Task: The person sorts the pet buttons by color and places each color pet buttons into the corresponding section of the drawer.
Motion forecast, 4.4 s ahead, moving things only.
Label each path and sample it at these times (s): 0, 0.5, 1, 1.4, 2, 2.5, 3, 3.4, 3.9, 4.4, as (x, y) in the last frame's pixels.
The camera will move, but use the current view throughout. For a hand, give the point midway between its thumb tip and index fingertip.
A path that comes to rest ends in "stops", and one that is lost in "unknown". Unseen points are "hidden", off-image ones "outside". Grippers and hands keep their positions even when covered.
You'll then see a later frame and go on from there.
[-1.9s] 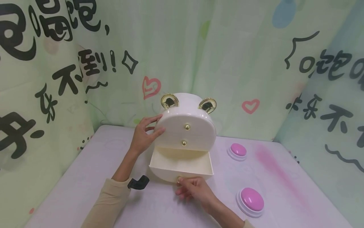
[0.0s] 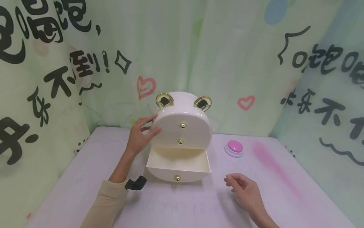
pink pet button with white base: (247, 197) (247, 197) (247, 197) (245, 195) (245, 193) (241, 182) (236, 173) (227, 168) (216, 162) (207, 159)
right hand: (229, 175) (240, 176) (240, 182) (239, 185) (239, 183) (235, 173) (231, 162) (223, 158) (213, 152) (204, 149)

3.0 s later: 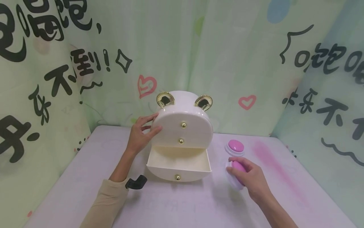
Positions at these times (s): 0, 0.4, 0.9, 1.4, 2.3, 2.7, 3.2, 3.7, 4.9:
pink pet button with white base: (237, 173) (228, 168) (216, 162) (207, 158) (195, 160) (179, 161) stops
right hand: (231, 162) (224, 158) (213, 152) (205, 148) (196, 152) (197, 152) (200, 153) (213, 152) (235, 153)

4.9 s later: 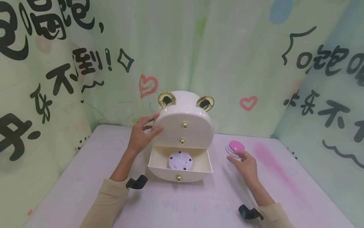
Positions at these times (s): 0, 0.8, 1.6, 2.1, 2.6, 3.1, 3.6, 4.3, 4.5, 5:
pink pet button with white base: (236, 148) (236, 148) (235, 148) (235, 148) (236, 149) (236, 148) (233, 148) (229, 152) (227, 155) (214, 156)
right hand: (236, 154) (240, 149) (240, 147) (240, 148) (240, 148) (241, 147) (238, 147) (234, 153) (232, 154) (220, 159)

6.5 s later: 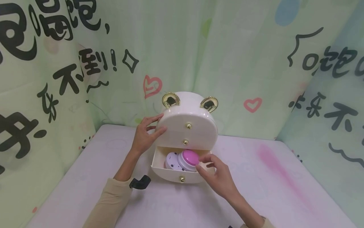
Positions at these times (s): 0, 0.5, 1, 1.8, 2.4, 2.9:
cream drawer with gold knob: (183, 167) (183, 167) (183, 167) (183, 167) (184, 162) (184, 157)
right hand: (202, 163) (196, 172) (187, 186) (185, 185) (186, 176) (186, 168)

